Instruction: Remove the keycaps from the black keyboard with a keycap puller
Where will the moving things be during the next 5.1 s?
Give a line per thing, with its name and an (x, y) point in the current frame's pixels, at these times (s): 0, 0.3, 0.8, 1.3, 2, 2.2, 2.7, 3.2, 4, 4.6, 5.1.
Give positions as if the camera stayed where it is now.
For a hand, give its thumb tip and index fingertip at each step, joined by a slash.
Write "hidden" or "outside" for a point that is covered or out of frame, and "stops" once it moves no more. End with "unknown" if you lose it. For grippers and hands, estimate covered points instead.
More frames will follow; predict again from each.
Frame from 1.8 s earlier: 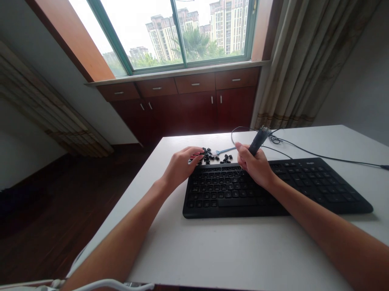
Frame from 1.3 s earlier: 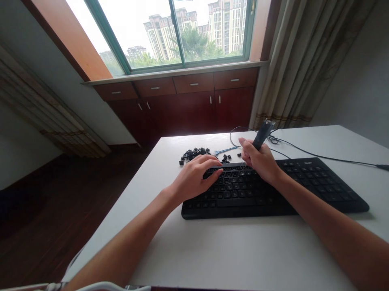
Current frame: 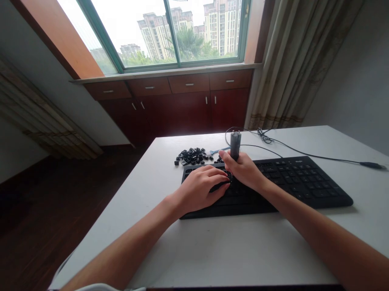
dark keycap puller with wire loops: (235, 150) (239, 152) (243, 148) (254, 149) (248, 152) (245, 154) (235, 155) (226, 155) (247, 149) (253, 151) (258, 154)
left hand: (228, 186)/(231, 183) (228, 189)/(234, 187) (226, 186)/(238, 183) (214, 173)/(221, 169) (202, 161)/(206, 156) (210, 169)/(215, 163) (223, 190)/(224, 189) (223, 190)/(223, 190) (222, 196)/(231, 194) (205, 182)/(209, 170) (197, 187)/(199, 183)
right hand: (220, 152)/(229, 168) (222, 154)/(231, 170) (228, 147)/(234, 168) (235, 144)/(241, 165) (227, 154)/(238, 174) (225, 157)/(236, 176) (219, 159)/(231, 175) (215, 157)/(226, 170) (228, 150)/(233, 170) (234, 145)/(239, 167) (237, 148)/(243, 170)

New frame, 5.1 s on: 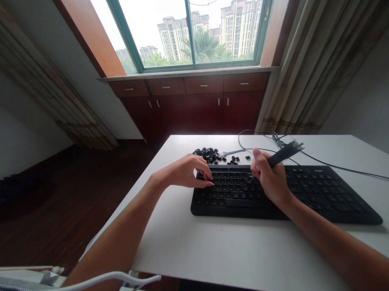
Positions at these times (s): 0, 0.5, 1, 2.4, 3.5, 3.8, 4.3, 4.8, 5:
dark keycap puller with wire loops: (278, 158) (277, 158) (274, 159) (254, 164) (248, 163) (251, 166) (254, 166) (263, 160) (255, 161)
small black keycap: (207, 178) (208, 162) (209, 158) hidden hidden hidden hidden hidden hidden
left hand: (212, 185)/(213, 182) (212, 167)/(212, 164) (210, 159)/(213, 156) (237, 207)/(236, 191) (236, 203)/(232, 197) (239, 205)/(242, 206) (240, 205)/(245, 206) (239, 207)/(243, 193) (239, 207)/(240, 197)
right hand: (255, 150)/(260, 173) (254, 151)/(260, 175) (250, 154)/(258, 177) (232, 167)/(244, 186) (230, 166)/(239, 182) (231, 171)/(240, 186) (235, 167)/(243, 185) (244, 156)/(249, 177) (236, 161)/(246, 182)

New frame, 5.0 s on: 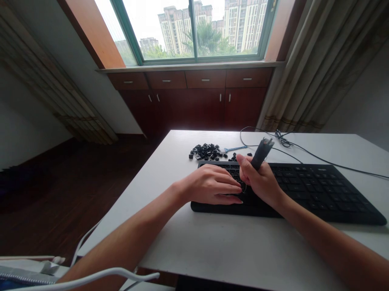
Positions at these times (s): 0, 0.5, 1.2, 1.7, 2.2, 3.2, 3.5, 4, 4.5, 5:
dark keycap puller with wire loops: (258, 158) (245, 159) (264, 156) (257, 159) (253, 156) (257, 165) (265, 161) (274, 155) stops
left hand: (240, 205)/(242, 194) (241, 202)/(237, 195) (238, 200)/(246, 201) (238, 201)/(235, 195) (241, 203)/(238, 195) (239, 203)/(245, 202) (238, 200)/(247, 202) (232, 189)/(244, 189) (203, 145)/(205, 138) (203, 144)/(204, 139)
right hand: (239, 157)/(248, 179) (230, 163)/(240, 179) (244, 154)/(249, 176) (236, 159)/(246, 180) (234, 159)/(243, 177) (236, 170)/(247, 183) (241, 165)/(247, 181) (253, 150)/(257, 172) stops

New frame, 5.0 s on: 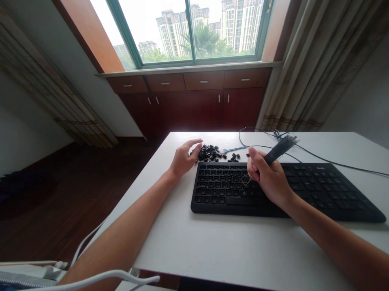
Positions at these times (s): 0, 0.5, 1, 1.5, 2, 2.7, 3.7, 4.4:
dark keycap puller with wire loops: (274, 154) (291, 146) (287, 144) (282, 151) (270, 167) (255, 167) (233, 158) (241, 165)
left hand: (202, 145)/(203, 141) (205, 151)/(204, 143) (224, 169)/(229, 163) (223, 177)/(228, 168) (215, 152)/(223, 159) (223, 166)/(228, 168) (228, 169)/(229, 160) (221, 155)/(227, 165)
right hand: (251, 150)/(257, 171) (269, 137)/(274, 158) (265, 139)/(262, 157) (261, 151)/(272, 163) (252, 160)/(261, 163) (262, 165)/(261, 158) (244, 173)/(248, 171) (238, 166)/(237, 163)

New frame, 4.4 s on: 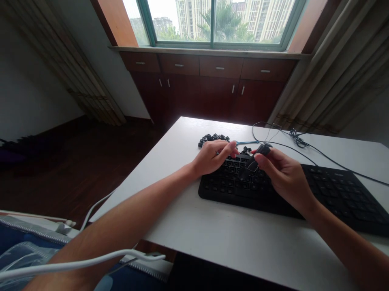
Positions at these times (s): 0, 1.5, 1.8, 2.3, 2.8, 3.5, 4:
dark keycap puller with wire loops: (258, 158) (253, 159) (250, 159) (247, 163) stops
left hand: (236, 144)/(240, 155) (239, 148)/(240, 160) (239, 149)/(239, 160) stops
right hand: (255, 158)/(252, 155) (245, 171)/(245, 161) (243, 171)/(243, 159) (241, 174)/(241, 163) stops

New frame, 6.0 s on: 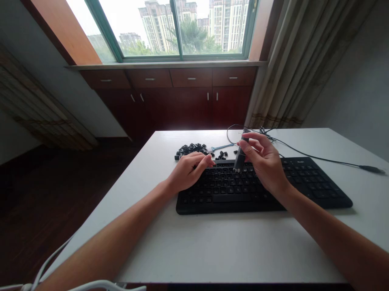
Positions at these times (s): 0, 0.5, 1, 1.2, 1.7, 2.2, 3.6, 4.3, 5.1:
dark keycap puller with wire loops: (241, 154) (230, 164) (226, 183) (229, 182) (241, 159) (262, 153) (283, 144) (282, 144) (257, 163)
black keyboard: (260, 184) (260, 184) (260, 184) (260, 184) (260, 184) (260, 184) (262, 185) (247, 187) (245, 187)
left hand: (210, 159)/(214, 167) (210, 160)/(214, 168) (214, 170)/(217, 151) (215, 173)/(219, 155) (214, 169)/(219, 164) (215, 169)/(220, 162) (221, 218)/(230, 161) (206, 219)/(220, 163) (213, 218)/(224, 161)
right hand: (241, 144)/(243, 138) (227, 164)/(228, 143) (221, 167)/(213, 156) (223, 167)/(216, 158) (237, 166)/(224, 147) (246, 142)/(237, 142) (257, 134)/(256, 144) (256, 134)/(255, 144) (228, 160)/(234, 174)

